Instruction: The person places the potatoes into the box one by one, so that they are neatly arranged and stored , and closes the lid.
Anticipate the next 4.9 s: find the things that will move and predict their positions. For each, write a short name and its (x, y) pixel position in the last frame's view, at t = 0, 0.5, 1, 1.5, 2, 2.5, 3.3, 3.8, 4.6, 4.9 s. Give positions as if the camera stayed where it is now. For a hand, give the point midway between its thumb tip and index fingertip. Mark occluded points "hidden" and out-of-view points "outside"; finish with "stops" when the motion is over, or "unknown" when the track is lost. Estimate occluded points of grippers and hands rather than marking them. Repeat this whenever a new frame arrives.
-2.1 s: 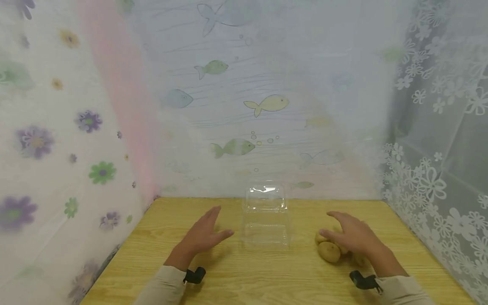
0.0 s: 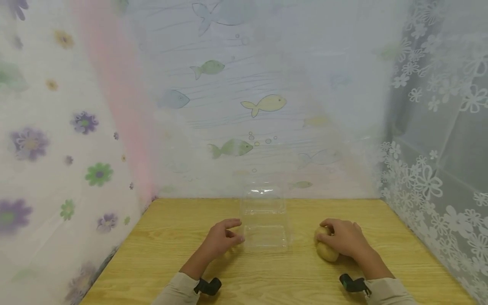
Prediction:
clear plastic clamshell box: (265, 222) (265, 224) (267, 230) (269, 235) stops
small yellow potato: (322, 235) (323, 233) (320, 228) (309, 223) (295, 220) (283, 223) (269, 236) (264, 242) (263, 248) (263, 248)
left hand: (241, 230) (242, 234) (244, 240) (246, 242) (247, 245) stops
right hand: (315, 230) (315, 228) (313, 225) (303, 220) (290, 218) (278, 224) (264, 236) (261, 241) (259, 248) (259, 248)

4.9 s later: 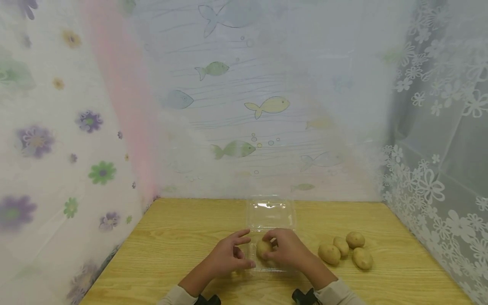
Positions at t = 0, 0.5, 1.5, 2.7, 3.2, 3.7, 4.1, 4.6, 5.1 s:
right hand: (260, 249) (260, 249) (257, 247) (260, 242) (273, 236) (287, 230) (299, 225) (314, 220) (331, 218)

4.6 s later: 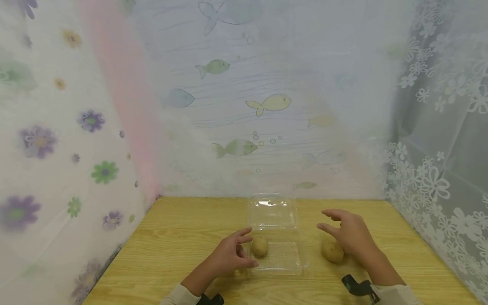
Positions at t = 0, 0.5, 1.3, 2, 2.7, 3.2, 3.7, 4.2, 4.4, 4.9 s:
small yellow potato: (358, 238) (358, 238) (358, 238) (358, 238) (358, 238) (358, 238) (358, 238) (360, 237) (359, 235) (359, 228)
right hand: (317, 218) (334, 217) (350, 221) (354, 225) (353, 231) (353, 232) (352, 233) (354, 231) (354, 229) (351, 224)

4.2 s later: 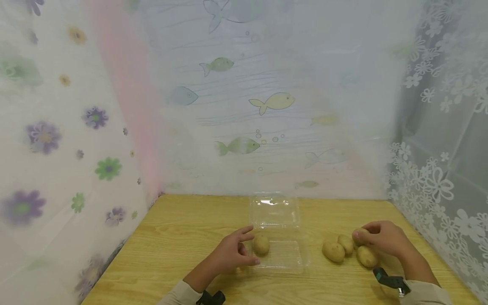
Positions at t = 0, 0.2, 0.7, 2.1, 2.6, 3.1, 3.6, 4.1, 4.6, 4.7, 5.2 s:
small yellow potato: (361, 236) (361, 234) (361, 228) (343, 223) (332, 220) (318, 216) (306, 218) (296, 223) (289, 227) (288, 229) (284, 234)
right hand: (355, 231) (356, 229) (353, 224) (336, 219) (325, 217) (312, 212) (300, 215) (290, 223) (284, 227) (283, 229) (279, 234)

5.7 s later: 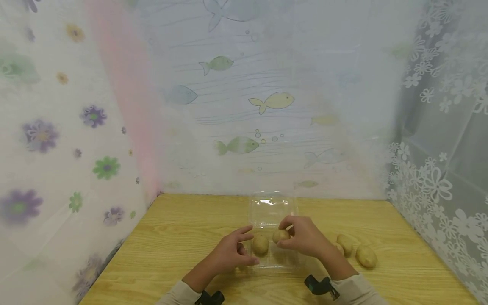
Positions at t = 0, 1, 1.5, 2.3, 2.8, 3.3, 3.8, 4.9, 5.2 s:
right hand: (276, 238) (274, 245) (277, 247) (276, 245) (275, 244) (275, 244) (279, 243) (298, 238) (308, 238)

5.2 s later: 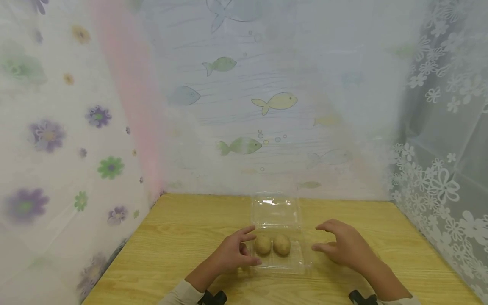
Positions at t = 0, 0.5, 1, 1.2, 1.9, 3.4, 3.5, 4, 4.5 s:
larger yellow potato: (334, 253) (334, 253) (334, 253) (334, 253) (336, 251) (334, 248) (334, 248) (334, 241) (325, 233)
right hand: (311, 238) (324, 238) (326, 243) (326, 245) (325, 250) (324, 248) (324, 248) (323, 241) (314, 234)

